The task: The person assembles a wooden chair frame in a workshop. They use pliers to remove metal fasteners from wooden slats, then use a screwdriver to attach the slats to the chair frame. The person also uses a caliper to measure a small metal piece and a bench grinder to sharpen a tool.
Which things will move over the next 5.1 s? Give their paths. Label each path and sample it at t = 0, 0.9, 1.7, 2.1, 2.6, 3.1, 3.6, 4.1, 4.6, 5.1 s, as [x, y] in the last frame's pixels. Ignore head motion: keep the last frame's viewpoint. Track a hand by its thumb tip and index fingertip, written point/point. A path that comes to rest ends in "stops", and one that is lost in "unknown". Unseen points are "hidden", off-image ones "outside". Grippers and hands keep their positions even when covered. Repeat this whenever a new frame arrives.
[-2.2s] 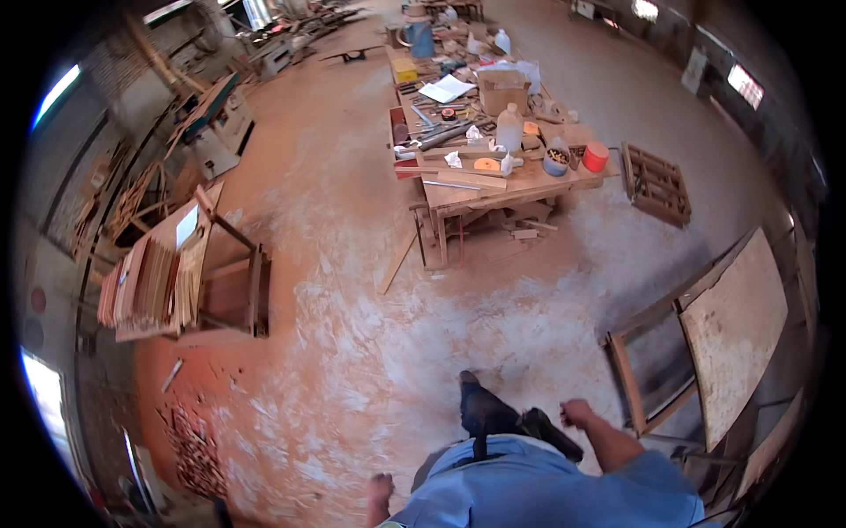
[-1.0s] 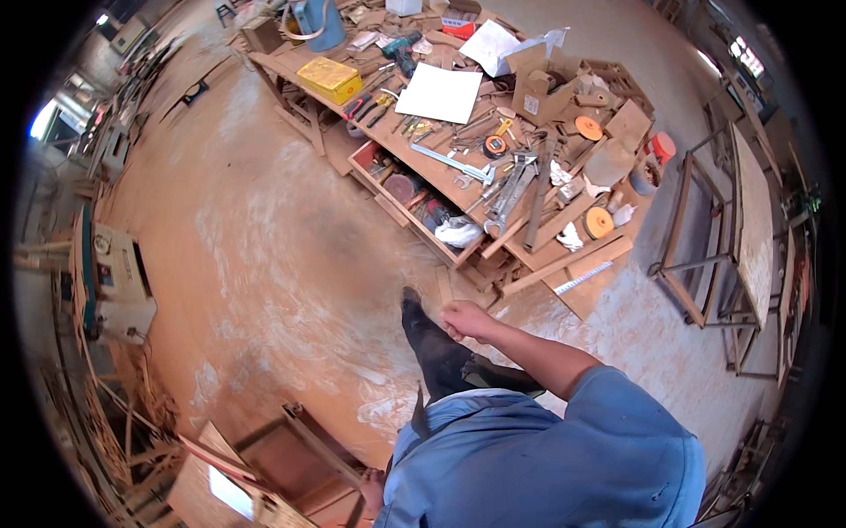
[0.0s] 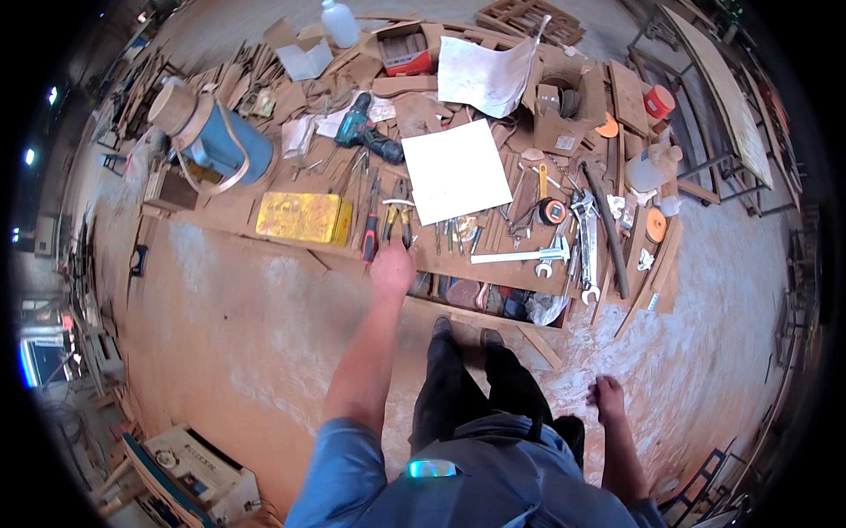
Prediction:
yellow and black pliers: [399, 211] [445, 301] [729, 403] [762, 379] [792, 335] [793, 336] [796, 341] [800, 346] [805, 351] hidden
left hand: [412, 253]/[399, 248] [418, 306]/[418, 316] [721, 404]/[718, 401] [764, 343]/[765, 339] [733, 262]/[728, 258] [778, 238]/[776, 238] [781, 258]/[779, 257] [795, 283]/[793, 281] [805, 314]/[803, 312] [809, 342]/[808, 342]
right hand: [598, 378]/[592, 382] [585, 425]/[576, 424] [724, 409]/[719, 400] [759, 376]/[756, 373] [790, 333]/[786, 331] [791, 332]/[789, 330] [794, 337]/[792, 336] [798, 344]/[797, 343] [805, 348]/[803, 348] [809, 350]/[809, 349]

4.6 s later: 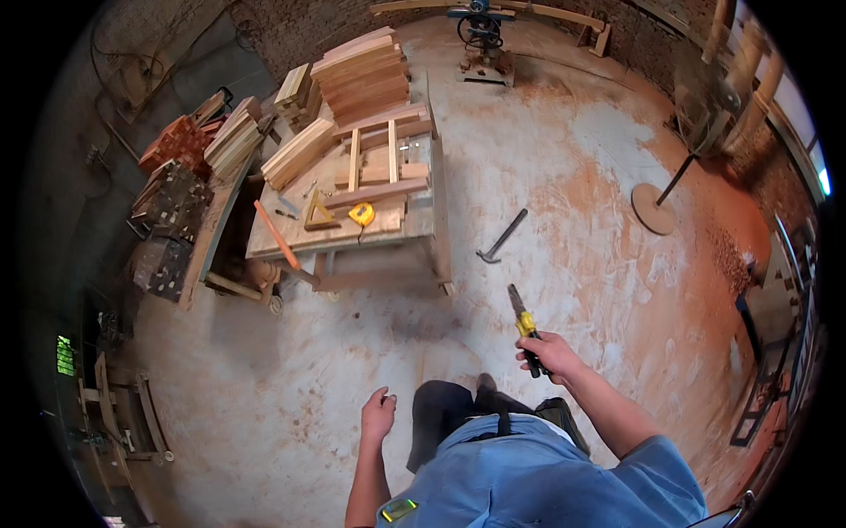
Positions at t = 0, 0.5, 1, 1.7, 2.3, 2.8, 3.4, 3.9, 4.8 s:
yellow and black pliers: [526, 325] [425, 173] [414, 161] [410, 150] [408, 150] [409, 151] [414, 163] [419, 154] [387, 129]
wooden chair frame: [375, 156] [363, 139] [366, 143] [366, 147] [366, 148] [367, 149] [366, 146] [356, 125] [341, 118]
metal bolt with brass cap: [410, 147] [410, 147] [410, 147] [405, 149] [403, 148] [404, 148] [410, 153] [407, 148] [366, 142]
left hand: [393, 396]/[387, 389] [385, 186]/[383, 183] [400, 172]/[394, 162] [403, 175]/[395, 163] [403, 174]/[395, 163] [404, 175]/[396, 165] [404, 171]/[395, 164] [387, 152]/[386, 149] [357, 139]/[358, 136]
right hand: [521, 340]/[520, 346] [424, 181]/[427, 191] [412, 165]/[414, 175] [407, 155]/[409, 161] [406, 155]/[406, 160] [407, 155]/[409, 161] [407, 170]/[412, 181] [416, 161]/[430, 160] [402, 133]/[398, 125]

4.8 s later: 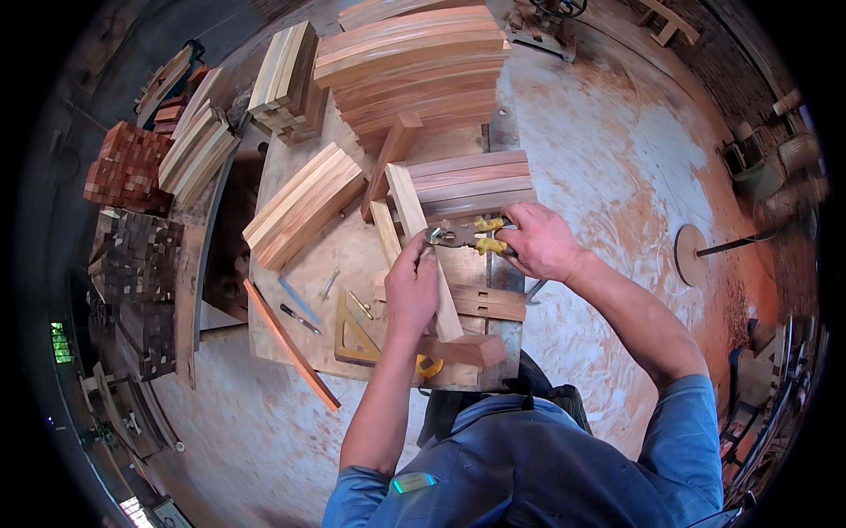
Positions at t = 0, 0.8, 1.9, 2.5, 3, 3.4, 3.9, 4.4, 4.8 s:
yellow and black pliers: [484, 236] [469, 230] [487, 269] [465, 257] [474, 259] [474, 252] [423, 274] stops
wooden chair frame: [414, 257] [406, 257] [378, 273] [378, 269] [366, 272] [359, 281] [359, 282] [363, 281] [375, 279]
metal bolt with brass cap: [435, 236] [417, 240] [370, 247] [364, 254] [352, 260] [343, 265] [339, 264] [353, 254] [371, 245]
left hand: [428, 257]/[425, 237] [419, 251]/[417, 236] [374, 257]/[376, 244] [376, 259]/[376, 253] [363, 264]/[364, 256] [349, 267]/[353, 262] [344, 269]/[349, 260] [350, 270]/[358, 253] [370, 261]/[374, 246]
right hand: [511, 256]/[506, 239] [499, 244]/[494, 231] [496, 289]/[506, 278] [466, 271]/[470, 258] [487, 280]/[499, 263] [494, 279]/[497, 277] [448, 326]/[424, 309] [448, 314]/[447, 286] [452, 318]/[452, 285]

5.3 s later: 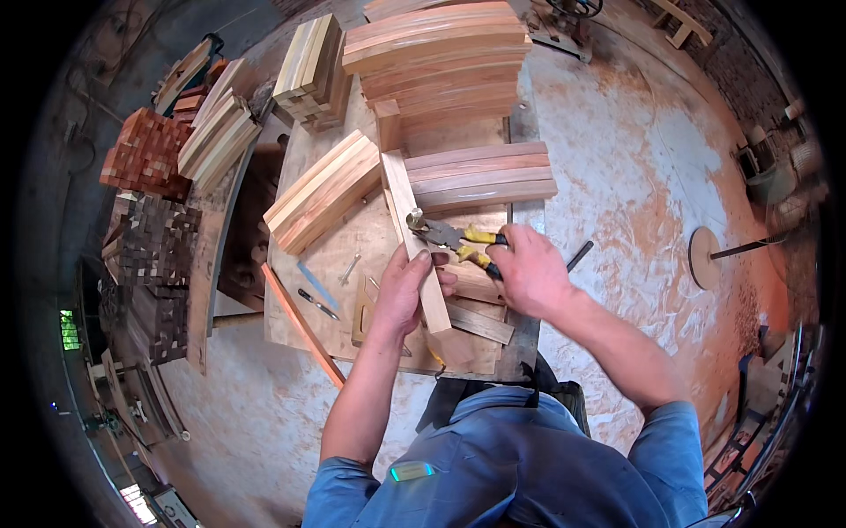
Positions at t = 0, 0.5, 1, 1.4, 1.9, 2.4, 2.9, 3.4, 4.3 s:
yellow and black pliers: [469, 246] [463, 215] [483, 218] [482, 225] [492, 209] [535, 208] [555, 246] [576, 242] [556, 264]
wooden chair frame: [414, 247] [407, 244] [421, 240] [418, 238] [424, 238] [448, 238] [456, 242] [470, 239] [441, 253]
metal bolt with brass cap: [416, 223] [407, 229] [431, 222] [426, 224] [437, 219] [484, 215] [512, 226] [540, 225] [513, 238]
left hand: [423, 254]/[423, 239] [416, 243]/[413, 223] [431, 232]/[435, 221] [425, 237]/[428, 226] [429, 234]/[433, 217] [460, 228]/[456, 214] [501, 244]/[487, 232] [519, 251]/[494, 228] [500, 254]/[479, 240]
right hand: [504, 270]/[500, 255] [500, 228]/[489, 213] [512, 230]/[504, 220] [510, 246]/[500, 228] [521, 221]/[509, 210] [554, 223]/[548, 209] [567, 276]/[563, 265] [581, 261]/[578, 276] [567, 292]/[570, 290]

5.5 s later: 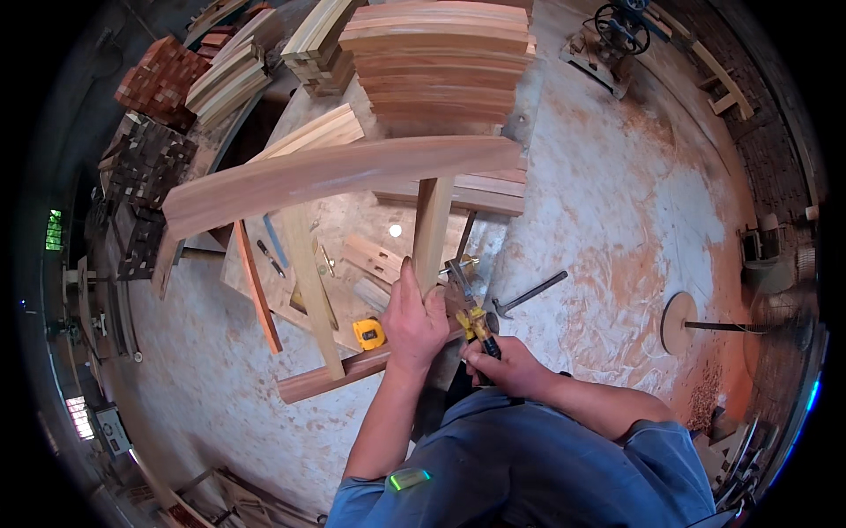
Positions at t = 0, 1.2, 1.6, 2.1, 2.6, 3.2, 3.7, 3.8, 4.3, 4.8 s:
yellow and black pliers: [472, 319] [464, 318] [457, 319] [472, 266] [438, 233] stops
wooden chair frame: [370, 267] [356, 269] [348, 276] [303, 285] [324, 277] [387, 267] [396, 271] [392, 271] [389, 277] [399, 273]
metal bolt with brass cap: [457, 265] [443, 266] [437, 264] [382, 284] [391, 305] [446, 296] [450, 318] [452, 311] [458, 322] [461, 298]
left hand: [432, 290]/[407, 261] [417, 294]/[392, 263] [414, 290]/[386, 263] [356, 299]/[345, 281] [368, 315]/[360, 291] [431, 311]/[416, 284] [434, 324]/[423, 290] [433, 319]/[419, 288] [430, 321]/[419, 292] [441, 311]/[430, 286]
right hand: [471, 359]/[470, 366] [471, 354]/[464, 360] [460, 356]/[462, 361] [479, 295]/[493, 289] [394, 295]/[397, 307] [448, 304]/[456, 305] [451, 315]/[459, 332] [451, 314]/[461, 322] [450, 314]/[454, 328] [463, 307]/[473, 309]

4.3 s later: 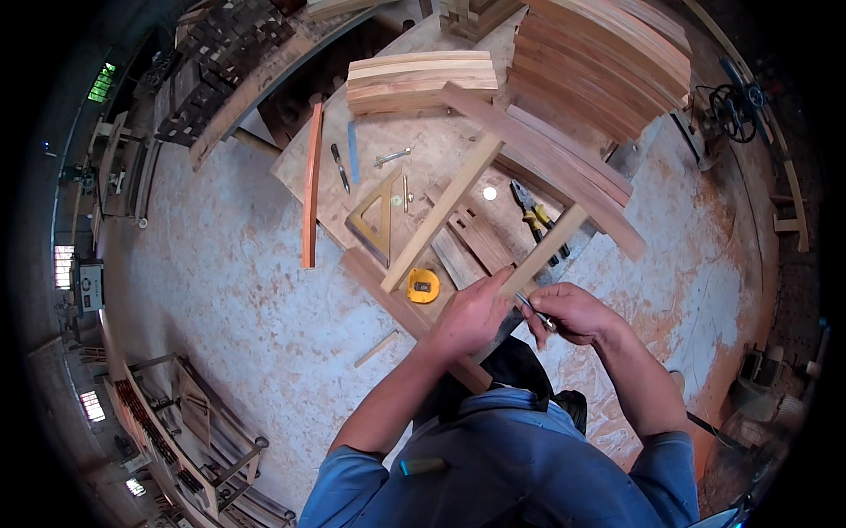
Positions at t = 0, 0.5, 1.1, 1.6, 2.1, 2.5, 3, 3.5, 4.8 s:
wooden chair frame: [486, 238] [497, 238] [503, 247] [492, 244] [508, 228] [505, 232] [507, 234] [513, 226] [500, 229]
metal bolt with brass cap: [534, 312] [542, 289] [538, 309] [541, 297] [552, 282] [554, 289] [552, 271] [553, 274] [545, 251]
left hand: [510, 299]/[510, 265] [523, 294]/[521, 264] [523, 309]/[527, 277] [527, 297]/[522, 266] [539, 288]/[542, 256] [531, 281]/[536, 252] [541, 274]/[545, 255] [540, 276]/[541, 251] [529, 265]/[537, 247]
right hand: [531, 300]/[526, 315] [541, 299]/[549, 305] [543, 307]/[543, 328] [545, 289]/[541, 305] [552, 292]/[562, 298] [549, 276]/[545, 294] [556, 282]/[560, 281] [556, 280]/[564, 288] [556, 268]/[561, 269]

